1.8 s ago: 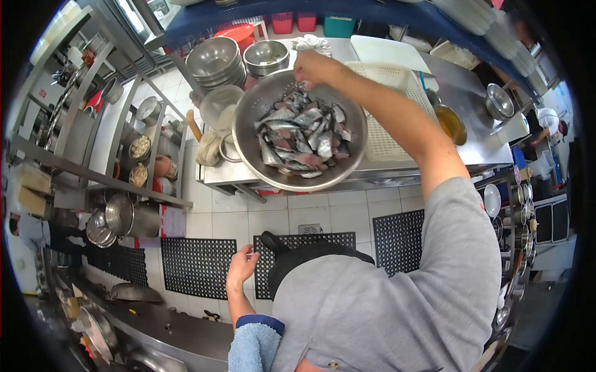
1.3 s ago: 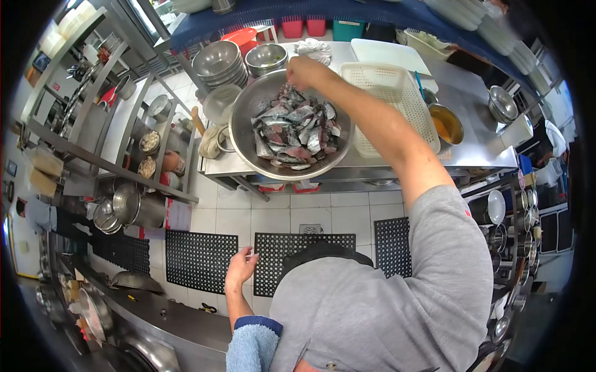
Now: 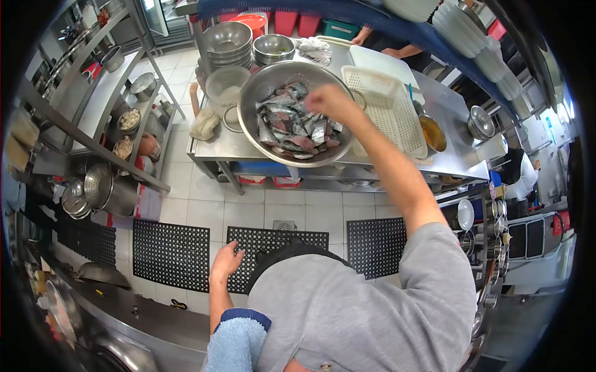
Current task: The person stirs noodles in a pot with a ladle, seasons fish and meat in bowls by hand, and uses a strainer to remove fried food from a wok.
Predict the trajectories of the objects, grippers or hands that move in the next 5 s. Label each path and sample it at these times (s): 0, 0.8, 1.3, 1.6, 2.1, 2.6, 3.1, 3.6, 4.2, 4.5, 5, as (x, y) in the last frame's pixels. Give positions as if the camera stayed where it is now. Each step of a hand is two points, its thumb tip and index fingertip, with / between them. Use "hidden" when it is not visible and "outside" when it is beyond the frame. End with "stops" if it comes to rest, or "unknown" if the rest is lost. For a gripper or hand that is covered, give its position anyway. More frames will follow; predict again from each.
left hand: (243, 252)/(236, 244) (228, 242)/(221, 238) (234, 251)/(228, 250) (231, 255)/(224, 252) (245, 262)/(238, 255) (264, 249)/(257, 242) (257, 248)/(250, 241) (277, 203)/(272, 192) (264, 148)/(255, 151) (260, 148)/(257, 151) (267, 131)/(260, 127)
right hand: (313, 104)/(310, 101) (235, 77)/(232, 76) (247, 98)/(240, 100) (227, 69)/(230, 70) (285, 68)/(283, 67) (305, 67)/(301, 67) (316, 104)/(313, 103) (314, 74)/(311, 71) (333, 82)/(329, 79) (333, 84)/(325, 78) (336, 74)/(330, 73)

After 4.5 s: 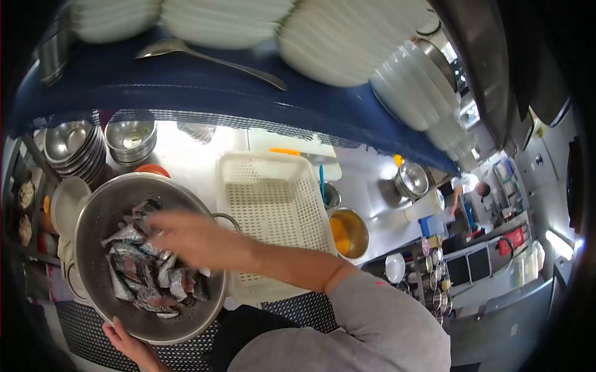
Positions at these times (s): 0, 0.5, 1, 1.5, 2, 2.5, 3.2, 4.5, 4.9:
steel colander of fish pieces: (151, 259) (145, 260) outside outside outside outside hidden outside (150, 364)
left hand: (113, 316)/(113, 313) (108, 313)/(100, 305) unknown
right hand: (170, 244)/(155, 235) (193, 190)/(188, 184) (146, 305)/(127, 289) outside/(134, 366) outside outside outside outside (171, 294)/(157, 287)

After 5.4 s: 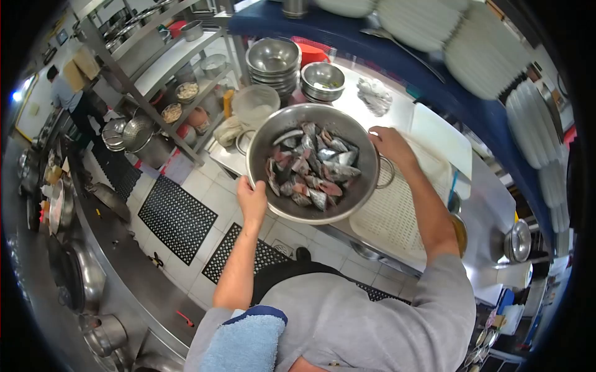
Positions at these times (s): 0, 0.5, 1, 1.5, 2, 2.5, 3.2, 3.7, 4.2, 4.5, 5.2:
steel colander of fish pieces: (313, 164) (300, 164) (303, 166) (307, 163) stops
left hand: (260, 182)/(257, 184) (262, 194)/(262, 185) (263, 196)/(264, 184) (252, 207)/(250, 208) (263, 248)/(262, 249) (239, 282)/(239, 283) (247, 281)/(244, 281) (240, 283)/(238, 282) (235, 280)/(233, 280) (226, 261)/(224, 263) (214, 249)/(213, 251)
right hand: (371, 137)/(372, 132) (253, 118)/(251, 118) (253, 110)/(253, 111) (301, 122)/(298, 121) (287, 123)/(284, 123) (319, 139)/(318, 139) (324, 131)/(325, 132) (343, 126)/(339, 120) (313, 131)/(309, 125) (256, 106)/(255, 107) (253, 103)/(252, 101)

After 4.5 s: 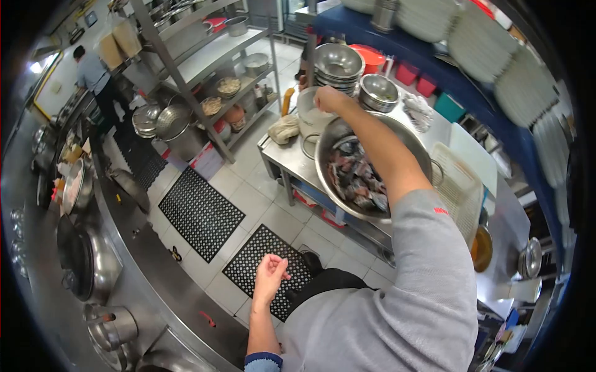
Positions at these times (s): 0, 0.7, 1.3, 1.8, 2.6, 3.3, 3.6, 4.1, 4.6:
steel colander of fish pieces: (365, 170) (365, 170) (365, 170) (365, 170) (365, 170) (390, 154) (336, 200) (249, 292) (261, 306)
left hand: (286, 260)/(283, 262) (272, 247)/(270, 249) (283, 277)/(280, 277) (301, 288)/(297, 289) (345, 210)/(341, 210) (344, 171)/(340, 168) (253, 258)/(245, 248) (216, 352)/(225, 355) (226, 369)/(239, 361)
right hand: (324, 107)/(321, 108) (322, 103)/(320, 102) (407, 129)/(405, 128) (386, 120)/(384, 117) (397, 163)/(392, 157) (435, 121)/(430, 124) (415, 132)/(404, 136) (313, 237)/(300, 230) (309, 246)/(295, 240)

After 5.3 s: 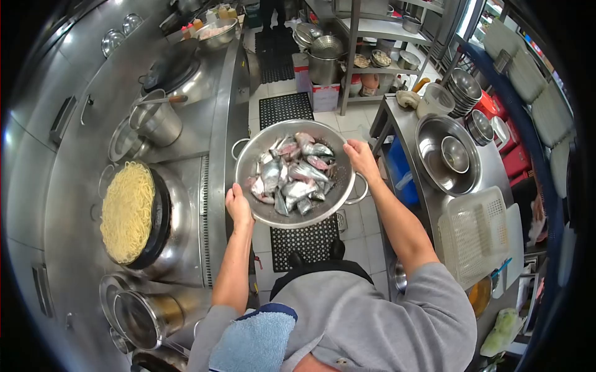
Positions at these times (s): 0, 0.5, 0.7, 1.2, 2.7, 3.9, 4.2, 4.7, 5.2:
steel colander of fish pieces: (294, 174) (289, 164) (310, 153) (436, 155) (435, 159) (435, 159) (435, 159) (435, 159) hidden
left hand: (234, 184)/(243, 191) (222, 167)/(230, 177) (240, 142)/(247, 152) (394, 132)/(392, 130) (349, 109)/(346, 110) (338, 147)/(333, 147) (337, 145)/(333, 145) (321, 124)/(315, 130) (268, 79)/(266, 71)
right hand: (346, 145)/(345, 148) (350, 144)/(343, 142) (376, 145)/(370, 141) (485, 176)/(483, 173) (445, 102)/(444, 102) (459, 143)/(458, 141) (457, 137)/(457, 131) (475, 160)/(477, 155) (352, 52)/(354, 49)

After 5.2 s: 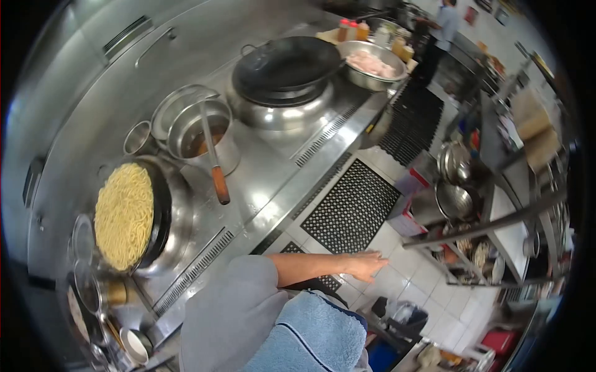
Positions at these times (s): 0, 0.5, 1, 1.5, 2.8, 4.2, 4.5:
metal ladle with wooden handle: (210, 149) (212, 131) (206, 84) (225, 73) (219, 62) (212, 131) (268, 89)
left hand: (375, 267)/(385, 251) (217, 172)/(204, 165) (221, 94)/(221, 98) (218, 79)/(216, 82) (219, 75)/(222, 77) (231, 179)/(210, 170) (300, 104)/(291, 98)
right hand: (444, 365)/(452, 357) (425, 201)/(426, 192) (334, 139)/(326, 134) (282, 119)/(276, 121) (220, 112)/(217, 112) (338, 116)/(331, 113) (386, 66)/(381, 63)

